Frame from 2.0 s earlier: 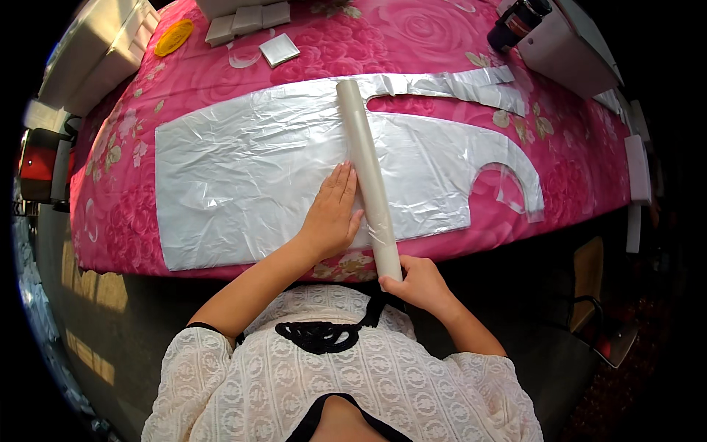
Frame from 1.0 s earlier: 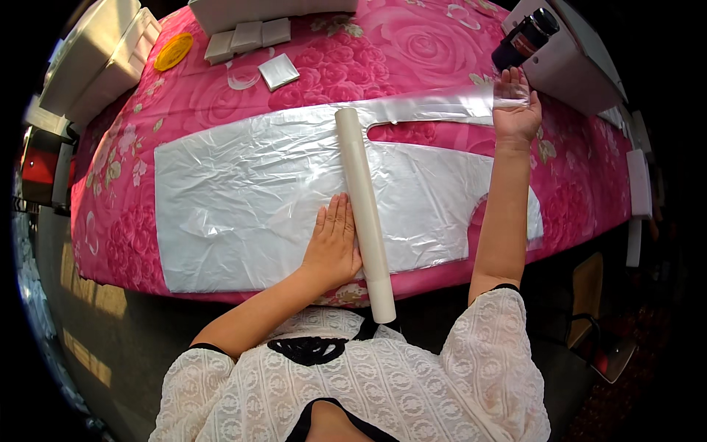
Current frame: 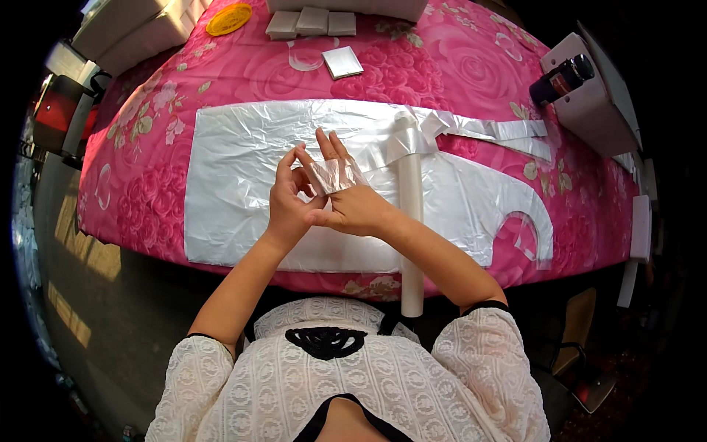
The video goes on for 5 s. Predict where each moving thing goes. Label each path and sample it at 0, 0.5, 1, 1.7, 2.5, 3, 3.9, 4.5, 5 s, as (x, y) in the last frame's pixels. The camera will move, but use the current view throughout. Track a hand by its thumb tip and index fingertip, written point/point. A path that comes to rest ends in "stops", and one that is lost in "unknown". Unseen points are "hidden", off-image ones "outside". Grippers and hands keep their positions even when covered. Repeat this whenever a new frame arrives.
white rolling tube: (411, 210) (411, 210) (411, 210) (411, 210) (285, 223) (220, 205) (298, 165) (297, 157) (300, 153)
thin translucent plastic apron: (331, 186) (330, 187) (330, 187) (327, 188) (272, 200) (219, 182) (304, 140) (309, 135) (316, 132)
left hand: (327, 191)/(303, 149) (294, 196)/(282, 168) (267, 208)/(267, 173) (278, 205)/(267, 170) (203, 245)/(206, 230) (225, 277)/(228, 274) (305, 270)/(299, 250) (309, 265)/(303, 250) (310, 264)/(306, 248)
right hand: (302, 227)/(298, 151) (498, 117)/(518, 100) (435, 150)/(422, 121) (532, 161)/(543, 158) (274, 291)/(253, 255) (198, 242)/(196, 223) (281, 165)/(287, 164) (312, 217)/(307, 201) (332, 206)/(321, 180)

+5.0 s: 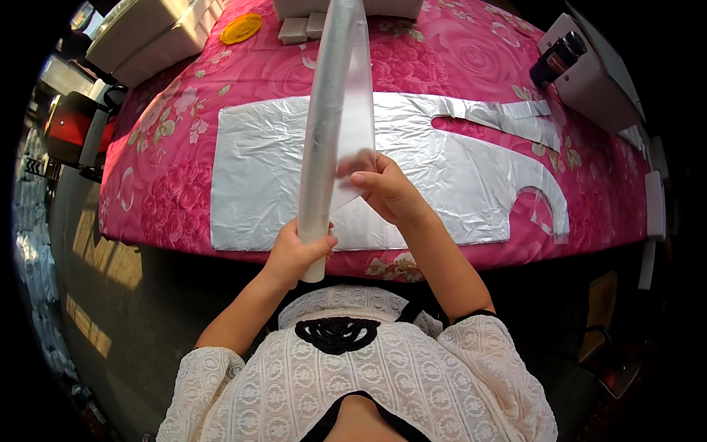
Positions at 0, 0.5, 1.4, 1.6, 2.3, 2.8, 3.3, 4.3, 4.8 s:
white rolling tube: (321, 135) (326, 135) (342, 168) (337, 184) (324, 227) (322, 231) (308, 252) (370, 196) (475, 144)
thin translucent plastic apron: (335, 116) (336, 117) (349, 147) (344, 165) (338, 205) (341, 204) (434, 161) (373, 175) (372, 174)
left hand: (335, 239)/(330, 227) (341, 239)/(335, 227) (310, 215)/(344, 232) (317, 220)/(328, 240) (301, 285)/(300, 279) (299, 289)/(304, 280) (255, 297)/(265, 280) (377, 285)/(385, 236) (377, 268)/(383, 218)
right hand: (353, 178)/(341, 159) (344, 200)/(335, 178) (322, 225)/(329, 220) (319, 238)/(328, 233) (376, 140)/(374, 146) (389, 140)/(391, 144) (486, 110)/(484, 112) (383, 182)/(380, 163) (477, 166)/(482, 142)

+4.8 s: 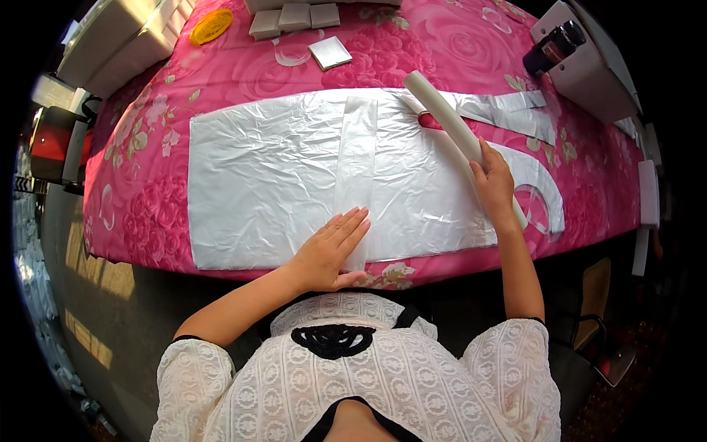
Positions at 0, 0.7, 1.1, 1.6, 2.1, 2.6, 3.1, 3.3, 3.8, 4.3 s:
white rolling tube: (467, 144) (354, 137) (372, 159) (393, 176) (381, 65) (365, 159) (361, 133) (359, 141) (365, 135) (364, 136)
left hand: (365, 280)/(369, 226) (356, 284)/(375, 250) (360, 268)/(377, 238) (367, 270)/(381, 238) (358, 274)/(385, 246) (363, 264)/(383, 242) (357, 270)/(376, 242) (357, 272)/(377, 248) (358, 271)/(378, 248) (353, 273)/(375, 253)
right hand: (468, 166)/(474, 140) (370, 149)/(353, 128) (390, 170)/(379, 151) (411, 186)/(400, 164) (440, 114)/(435, 77) (385, 166)/(369, 148) (366, 154)/(357, 123) (403, 104)/(399, 60) (382, 160)/(382, 117) (384, 181)/(370, 159)

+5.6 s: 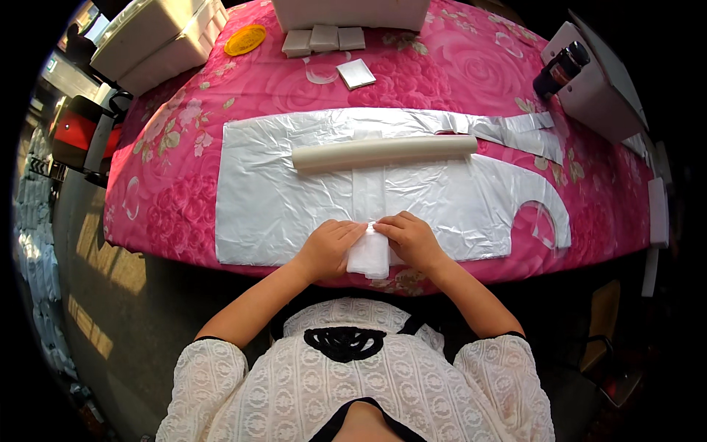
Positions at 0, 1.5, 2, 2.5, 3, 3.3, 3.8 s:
thin translucent plastic apron: (368, 210) (370, 182) (370, 234) (371, 234) (371, 237) (371, 238) (367, 219)
left hand: (354, 250)/(364, 227) (357, 219)/(369, 201) (357, 272)/(369, 255) (355, 264)/(364, 254) (354, 263)/(364, 255) (353, 264)/(363, 250) (355, 228)/(336, 197)
right hand: (386, 235)/(379, 226) (394, 200)/(377, 191) (387, 256)/(378, 249) (393, 255)/(384, 249) (392, 257)/(381, 248) (390, 254)/(382, 244) (381, 220)/(386, 224)

